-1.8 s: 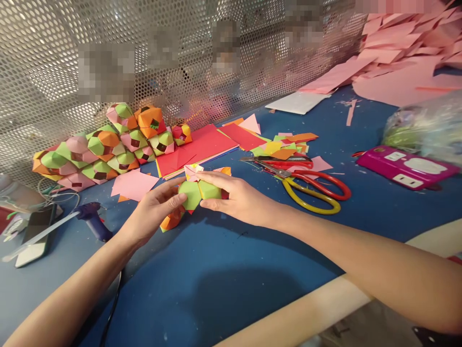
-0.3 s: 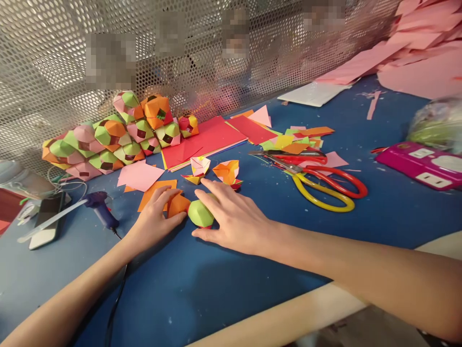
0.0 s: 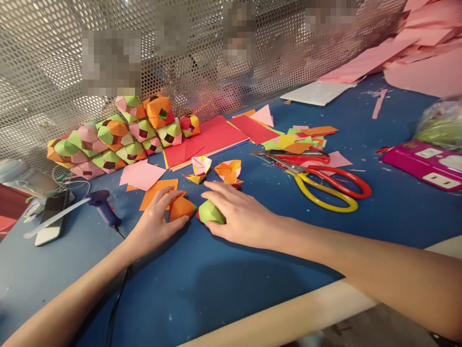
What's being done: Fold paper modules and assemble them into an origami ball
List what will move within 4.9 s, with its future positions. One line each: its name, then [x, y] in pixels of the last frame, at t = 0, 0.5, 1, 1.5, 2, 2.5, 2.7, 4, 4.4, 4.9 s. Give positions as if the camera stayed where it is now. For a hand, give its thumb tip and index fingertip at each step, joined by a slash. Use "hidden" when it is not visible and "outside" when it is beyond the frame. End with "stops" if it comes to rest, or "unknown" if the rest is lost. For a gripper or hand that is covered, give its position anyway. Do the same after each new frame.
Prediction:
orange folded paper module: [181, 208] [181, 207] [169, 207] [167, 214] [173, 214] [174, 214] [172, 213] [168, 216] [165, 220] [165, 219]
green folded paper module: [210, 212] [214, 210] [203, 200] [204, 208] [203, 208] [202, 207] [201, 207] [195, 211] [191, 216] [191, 216]
left hand: [187, 216]/[185, 193] [184, 217]/[181, 191] [172, 223]/[168, 193] [172, 231]/[169, 196] [177, 230]/[177, 196] [177, 231]/[177, 201] [176, 233]/[176, 200] [177, 228]/[174, 194] [180, 228]/[171, 194] [181, 228]/[166, 193]
right hand: [208, 221]/[202, 197] [209, 224]/[211, 196] [210, 214]/[195, 182] [211, 224]/[196, 189] [208, 220]/[195, 189] [205, 219]/[197, 188] [204, 217]/[197, 188] [200, 229]/[191, 195] [198, 237]/[184, 199] [197, 235]/[185, 196]

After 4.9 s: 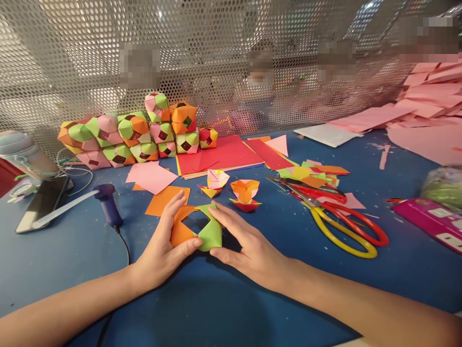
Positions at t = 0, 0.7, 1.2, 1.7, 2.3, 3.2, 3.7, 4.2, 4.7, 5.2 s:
orange folded paper module: [182, 227] [181, 236] [180, 237] [180, 238] [183, 234] [183, 242] [177, 226] [178, 229] [172, 210] [172, 210]
green folded paper module: [210, 229] [211, 235] [212, 236] [211, 239] [211, 234] [209, 226] [202, 220] [203, 225] [197, 211] [197, 211]
left hand: [198, 241]/[188, 199] [195, 253]/[187, 213] [200, 254]/[190, 208] [196, 248]/[195, 211] [198, 247]/[199, 210] [195, 217]/[205, 203] [183, 194]/[196, 193] [183, 194]/[196, 195] [165, 178]/[174, 180] [216, 194]/[216, 187]
right hand: [214, 252]/[208, 207] [217, 261]/[215, 219] [212, 269]/[212, 207] [213, 273]/[205, 218] [213, 255]/[206, 208] [222, 208]/[205, 226] [219, 207]/[202, 221] [219, 208]/[201, 219] [256, 173]/[252, 168] [246, 188]/[241, 178]

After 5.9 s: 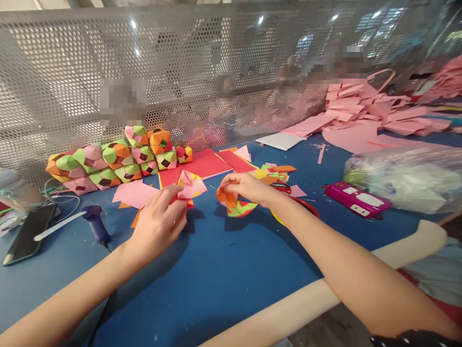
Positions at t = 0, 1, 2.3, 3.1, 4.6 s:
yellow paper module with pink lining: [190, 187] [188, 242] [188, 233] [222, 224] [206, 205]
red and pink paper module with orange lining: [235, 201] [243, 222] [230, 209] [239, 213] [227, 205]
left hand: [183, 210]/[186, 210] [189, 285]/[187, 220] [182, 246]/[186, 219] [190, 246]/[201, 239] [210, 215]/[202, 197]
right hand: [225, 189]/[222, 191] [198, 228]/[194, 225] [224, 205]/[215, 191] [244, 224]/[218, 204] [226, 216]/[211, 199]

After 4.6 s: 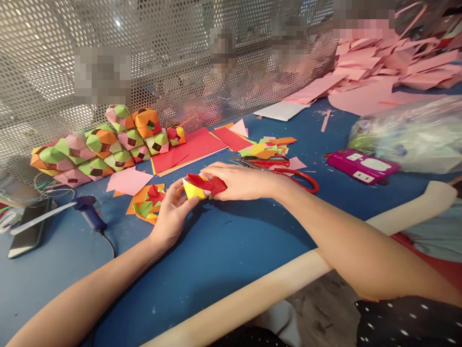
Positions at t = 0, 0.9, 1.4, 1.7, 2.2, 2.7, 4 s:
yellow paper module with pink lining: [195, 187] [192, 200] [204, 208] [204, 206] [203, 205] [198, 198] [202, 199]
red and pink paper module with orange lining: [216, 185] [215, 171] [235, 200] [236, 200] [233, 196] [230, 191] [228, 192]
left hand: [199, 197]/[191, 179] [193, 214]/[204, 192] [209, 224]/[207, 195] [206, 217]/[209, 198] [203, 217]/[212, 203] [197, 217]/[202, 192] [199, 217]/[203, 190]
right hand: [217, 196]/[201, 181] [215, 183]/[204, 157] [242, 218]/[219, 191] [244, 211]/[218, 195] [240, 211]/[217, 186] [239, 210]/[216, 178] [236, 207]/[214, 181]

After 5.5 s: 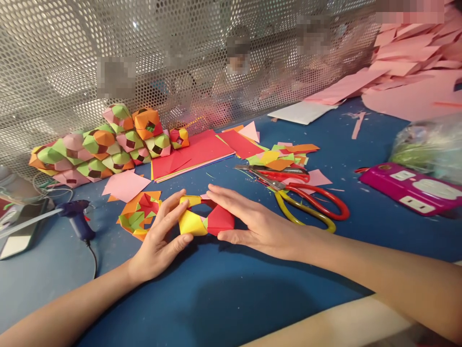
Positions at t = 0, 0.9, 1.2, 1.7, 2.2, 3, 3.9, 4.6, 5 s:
yellow paper module with pink lining: [191, 218] [184, 221] [184, 221] [180, 224] [182, 223] [160, 227] [159, 228] [166, 227] [167, 234]
red and pink paper module with orange lining: [218, 217] [212, 222] [211, 221] [210, 222] [210, 221] [185, 211] [181, 220] [166, 219] [169, 223]
left hand: [189, 237]/[190, 202] [179, 233]/[175, 196] [180, 233]/[175, 196] [195, 253]/[177, 201] [160, 214]/[178, 196] [162, 233]/[159, 196] [167, 225]/[164, 198] [152, 203]/[166, 207] [158, 206]/[170, 211]
right hand: [219, 241]/[203, 196] [218, 248]/[200, 211] [218, 245]/[198, 214] [216, 242]/[200, 230] [215, 240]/[201, 238] [177, 211]/[188, 185] [170, 219]/[173, 187] [178, 233]/[160, 200] [180, 236]/[160, 209]

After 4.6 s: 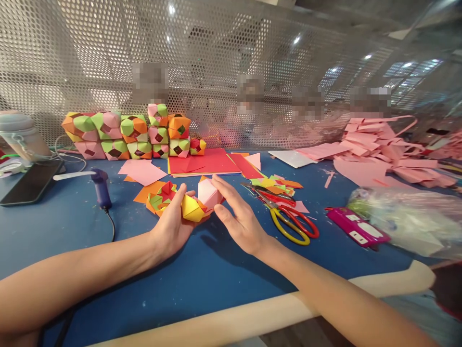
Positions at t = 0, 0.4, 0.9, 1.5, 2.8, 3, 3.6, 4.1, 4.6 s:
yellow paper module with pink lining: [192, 207] [192, 213] [193, 214] [190, 215] [197, 211] [198, 211] [198, 210] [201, 201] [210, 192]
red and pink paper module with orange lining: [209, 195] [209, 199] [208, 201] [205, 202] [222, 200] [223, 201] [222, 201] [222, 199] [229, 195]
left hand: [186, 185]/[196, 192] [189, 189]/[200, 195] [190, 191]/[203, 195] [188, 192]/[200, 193] [194, 190]/[211, 198] [197, 192]/[214, 200] [195, 191]/[210, 201] [190, 185]/[208, 192] [216, 209]/[201, 170]
right hand: [215, 208]/[209, 180] [213, 211]/[207, 186] [215, 218]/[207, 188] [210, 218]/[206, 190] [229, 214]/[213, 184] [229, 218]/[213, 187] [225, 218]/[211, 186] [224, 201]/[214, 182] [228, 190]/[218, 182]

